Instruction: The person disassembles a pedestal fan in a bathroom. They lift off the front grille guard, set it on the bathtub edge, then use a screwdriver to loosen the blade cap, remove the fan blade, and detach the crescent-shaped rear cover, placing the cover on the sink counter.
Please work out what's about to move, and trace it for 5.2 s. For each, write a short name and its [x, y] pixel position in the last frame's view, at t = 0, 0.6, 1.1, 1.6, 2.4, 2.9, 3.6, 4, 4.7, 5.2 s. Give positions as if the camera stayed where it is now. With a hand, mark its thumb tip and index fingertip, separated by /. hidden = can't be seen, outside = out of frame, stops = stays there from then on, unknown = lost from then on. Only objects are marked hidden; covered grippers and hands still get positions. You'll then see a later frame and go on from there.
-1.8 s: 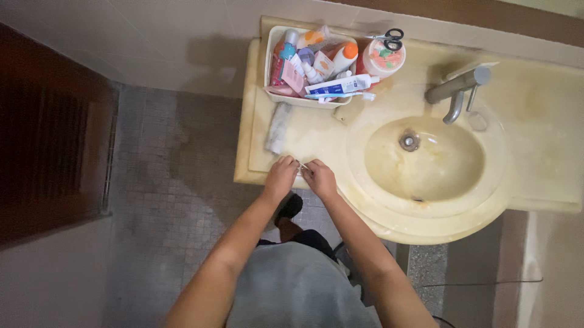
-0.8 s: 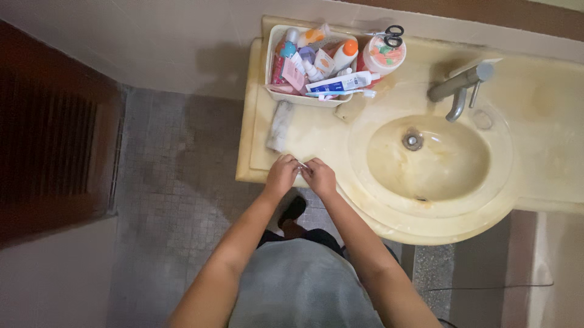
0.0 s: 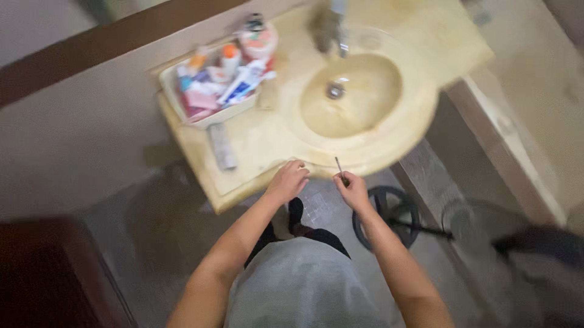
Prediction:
screwdriver with amber handle: [342, 173] [452, 283] [488, 304] [498, 297] [500, 306] [500, 302] [509, 299] [513, 298] [523, 303] [500, 312]
silver crescent-shaped fan blade: hidden [561, 294] [561, 294] [553, 290] [563, 312] [556, 307] [562, 305] [561, 302] [570, 308] [564, 305]
left hand: [305, 182]/[307, 173] [403, 252]/[411, 249] [489, 271]/[499, 249] [513, 273]/[524, 261] [515, 282]/[517, 282] [511, 278]/[509, 277] [520, 283]/[518, 279] [518, 282]/[513, 277] [524, 284]/[521, 280] [522, 284]/[519, 281]
right hand: [335, 177]/[337, 177] [446, 282]/[446, 272] [487, 299]/[492, 295] [490, 297]/[503, 287] [494, 305]/[507, 297] [511, 302]/[509, 291] [513, 298]/[516, 294] [516, 300]/[517, 296] [519, 305]/[524, 299] [504, 305]/[493, 299]

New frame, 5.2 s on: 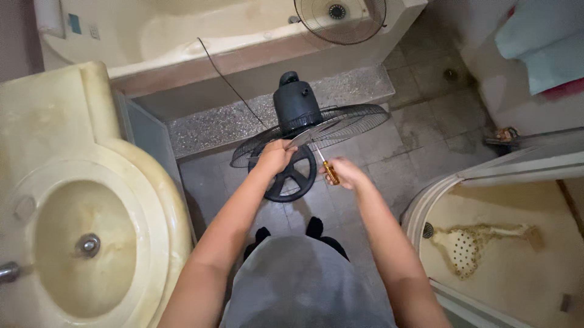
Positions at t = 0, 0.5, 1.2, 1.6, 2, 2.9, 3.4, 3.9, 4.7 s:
screwdriver with amber handle: [327, 166] [324, 171] [321, 166] [322, 169] [321, 162] [319, 159] [319, 157] [320, 159] [321, 171]

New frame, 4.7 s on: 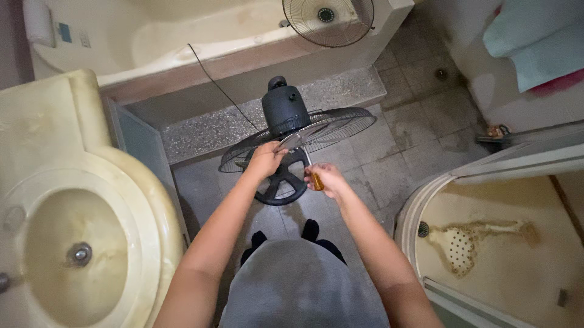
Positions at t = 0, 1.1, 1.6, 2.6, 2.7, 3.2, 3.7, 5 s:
screwdriver with amber handle: [312, 172] [302, 173] [303, 167] [322, 181] [322, 181] [315, 174] [302, 161] [183, 274]
silver crescent-shaped fan blade: [301, 135] [297, 137] [296, 138] [297, 148] [297, 146] [273, 136] [255, 140] outside
left hand: [289, 149]/[286, 147] [282, 149]/[280, 147] [283, 150]/[281, 144] [286, 169]/[284, 163] [286, 170]/[285, 168] [272, 161]/[283, 151] [260, 163]/[271, 152] outside/[172, 321]
right hand: [308, 164]/[306, 167] [298, 170]/[300, 175] [298, 164]/[300, 171] [319, 183]/[314, 159] [319, 182]/[313, 158] [309, 173]/[306, 154] [290, 161]/[292, 154] [185, 292]/[179, 293]

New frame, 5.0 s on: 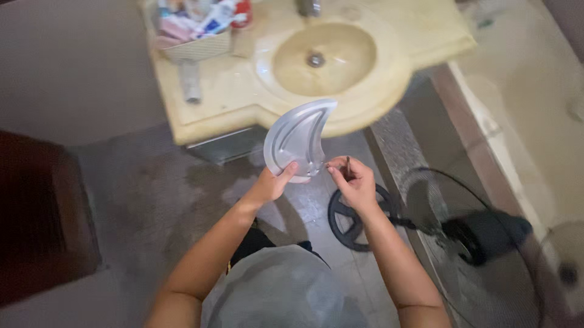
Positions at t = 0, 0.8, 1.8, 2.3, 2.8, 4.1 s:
screwdriver with amber handle: [348, 169] [251, 109] [234, 112] [234, 111] [268, 106] [395, 74]
silver crescent-shaped fan blade: [296, 141] [202, 97] [205, 96] [204, 95] [229, 90] [376, 59]
left hand: [293, 166]/[301, 158] [200, 112]/[202, 109] [206, 110]/[209, 115] [203, 108]/[205, 112] [227, 105]/[226, 107] [366, 62]/[367, 55]
right hand: [330, 170]/[330, 166] [241, 115]/[243, 113] [229, 117]/[230, 114] [227, 116]/[229, 112] [259, 100]/[255, 104] [381, 70]/[381, 72]

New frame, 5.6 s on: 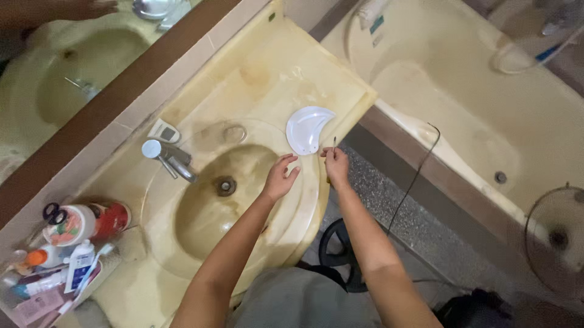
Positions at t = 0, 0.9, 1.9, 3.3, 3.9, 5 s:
screwdriver with amber handle: [334, 149] outside outside outside outside outside
left hand: [301, 166]/[299, 153] outside outside outside outside outside
right hand: [327, 144]/[322, 144] outside outside outside outside outside

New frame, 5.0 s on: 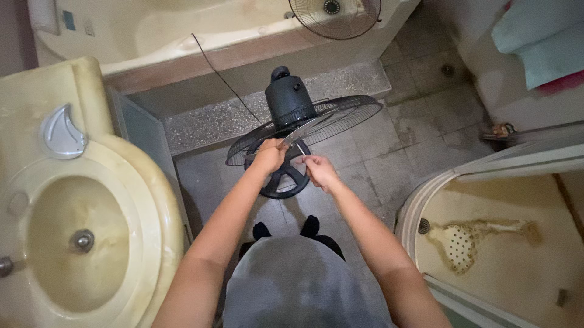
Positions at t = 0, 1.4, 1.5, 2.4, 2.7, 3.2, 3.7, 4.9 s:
screwdriver with amber handle: [303, 156] [307, 171] [308, 169] [311, 169] [307, 172] [305, 164] [308, 171] [311, 172]
right hand: [303, 155]/[293, 161] [301, 164]/[298, 169] [299, 166]/[300, 171] [307, 158]/[300, 169] [301, 164]/[299, 166] [296, 162]/[305, 168] [304, 162]/[296, 167] [306, 160]/[299, 173]

